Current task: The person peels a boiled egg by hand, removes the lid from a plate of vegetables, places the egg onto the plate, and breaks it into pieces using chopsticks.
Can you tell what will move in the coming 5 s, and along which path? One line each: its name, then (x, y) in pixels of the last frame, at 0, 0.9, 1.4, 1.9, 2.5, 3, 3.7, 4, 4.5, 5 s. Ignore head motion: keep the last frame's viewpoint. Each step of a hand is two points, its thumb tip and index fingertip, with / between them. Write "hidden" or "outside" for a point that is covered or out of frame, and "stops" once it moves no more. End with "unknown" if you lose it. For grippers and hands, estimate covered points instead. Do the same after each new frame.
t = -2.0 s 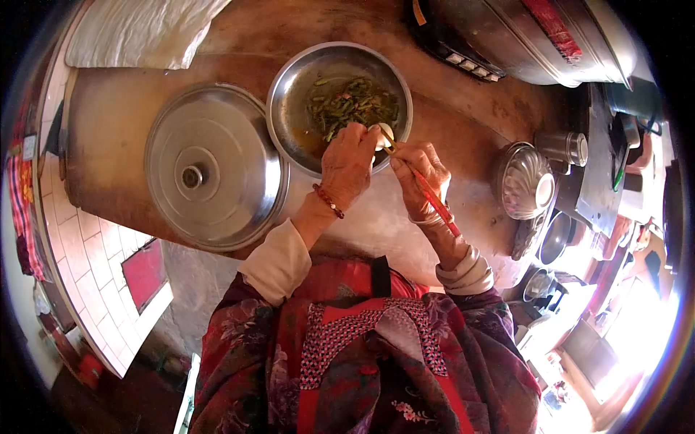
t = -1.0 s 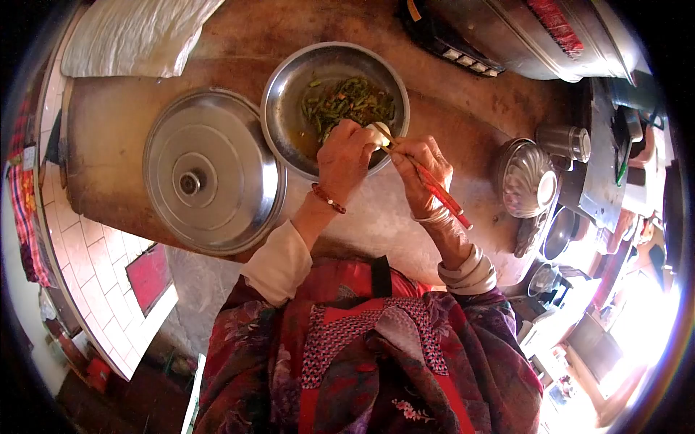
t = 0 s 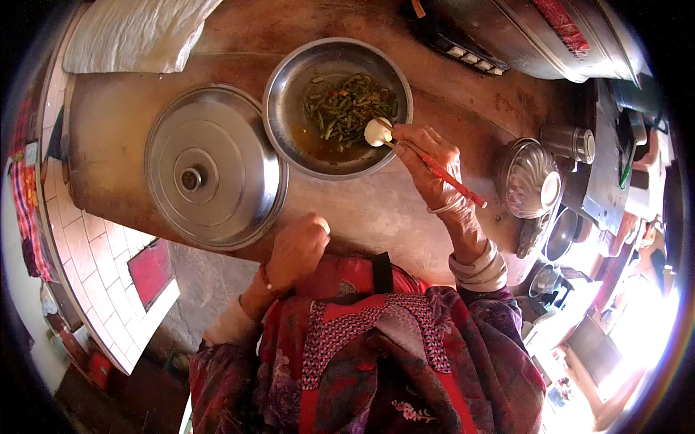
red-handled chopsticks: (437, 168) (422, 198) (464, 167) (447, 163) (447, 162) (448, 161) (447, 179) (461, 191) (463, 193) (446, 183)
peeled boiled egg (main portion): (378, 132) (375, 144) (338, 153) stops
left hand: (327, 236)/(321, 234) (323, 240)/(316, 237) (318, 220)/(316, 217) (326, 208)/(323, 205) (327, 208)/(324, 205) (327, 208)/(324, 204) (337, 164)/(337, 155) (361, 134)/(362, 129) (370, 134)/(370, 133) (295, 220)/(288, 221)
right hand: (401, 146)/(401, 133) (392, 170)/(396, 166) (438, 135)/(432, 131) (414, 136)/(413, 138) (418, 136)/(417, 133) (426, 134)/(422, 132) (444, 160)/(438, 155) (457, 174)/(448, 169) (457, 178)/(450, 173) (426, 162)/(424, 158)

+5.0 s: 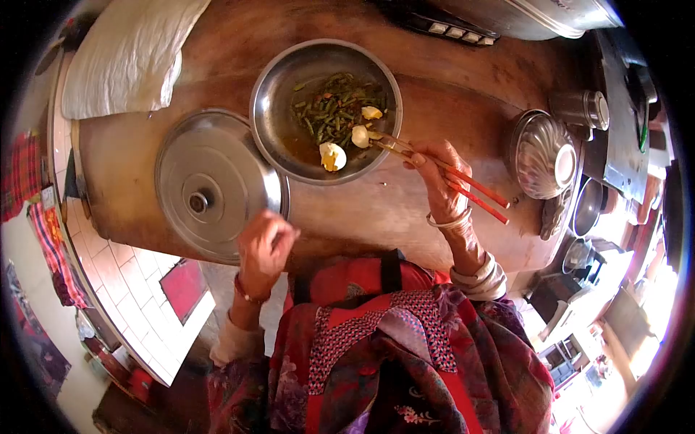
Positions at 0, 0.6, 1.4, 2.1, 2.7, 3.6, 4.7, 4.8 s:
red-handled chopsticks: (443, 175) (456, 157) (432, 166) (455, 149) (493, 361) (413, 187) (437, 139) (431, 132)
yolky boiled egg piece: (371, 112) (368, 114) (368, 129) (379, 137) hidden hidden hidden hidden
small white boiled egg piece: (361, 136) (359, 137) (359, 137) (359, 137) (359, 137) (356, 133) (361, 115) (360, 117)
left hand: (293, 231)/(285, 233) (293, 301)/(296, 296) (281, 274)/(283, 273) (307, 246)/(307, 243) (326, 221)/(327, 210) (340, 208)/(338, 196) stops
right hand: (417, 156)/(416, 150) (424, 135)/(424, 131) (391, 145)/(393, 140) (493, 126)/(469, 132) (574, 293)/(508, 355) (386, 168)/(388, 162) (409, 119)/(404, 117) (400, 113)/(396, 112)

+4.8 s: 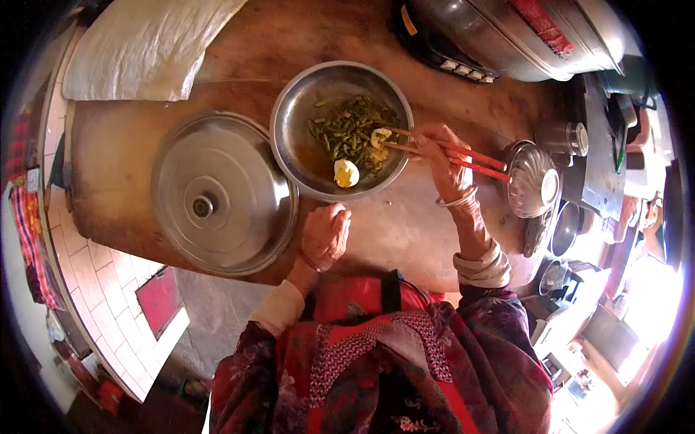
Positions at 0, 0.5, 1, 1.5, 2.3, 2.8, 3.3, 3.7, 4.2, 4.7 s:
red-handled chopsticks: (447, 155) (447, 167) (438, 185) (445, 177) (451, 172) (418, 190) (409, 192) (397, 208) (397, 214) (397, 173)
peeled boiled egg (main portion): (346, 173) (346, 173) (346, 173) (346, 173) (346, 173) (346, 173) (344, 174) (344, 176) (325, 170) (321, 169)
small white boiled egg piece: (380, 138) (377, 155) (377, 158) (378, 147) stops
right hand: (423, 136)/(417, 135) (423, 150)/(418, 151) (408, 165)/(410, 165) (419, 156)/(418, 157) (441, 151)/(433, 154) (402, 165)/(395, 167) (378, 173)/(378, 176) (366, 189)/(371, 186) (358, 197)/(363, 191) (379, 155)/(372, 156)

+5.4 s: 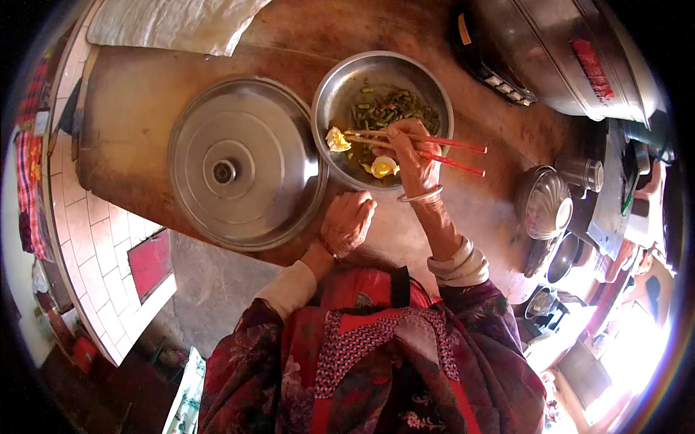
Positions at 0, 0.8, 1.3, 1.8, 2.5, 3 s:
red-handled chopsticks: (417, 146) (428, 170) (424, 174) (493, 187) (484, 179) (541, 257)
peeled boiled egg (main portion): (338, 139) (338, 125) stops
small white boiled egg piece: (418, 147) (418, 147) (418, 147) (418, 147) (413, 144) (450, 343)
boiled egg quarter with yolk: (382, 166) (352, 142) stops
right hand: (395, 129)/(391, 129) (407, 151)/(403, 149) (407, 154)/(403, 152) (490, 162)/(480, 164) (486, 161)/(478, 162) (593, 225)/(564, 233)

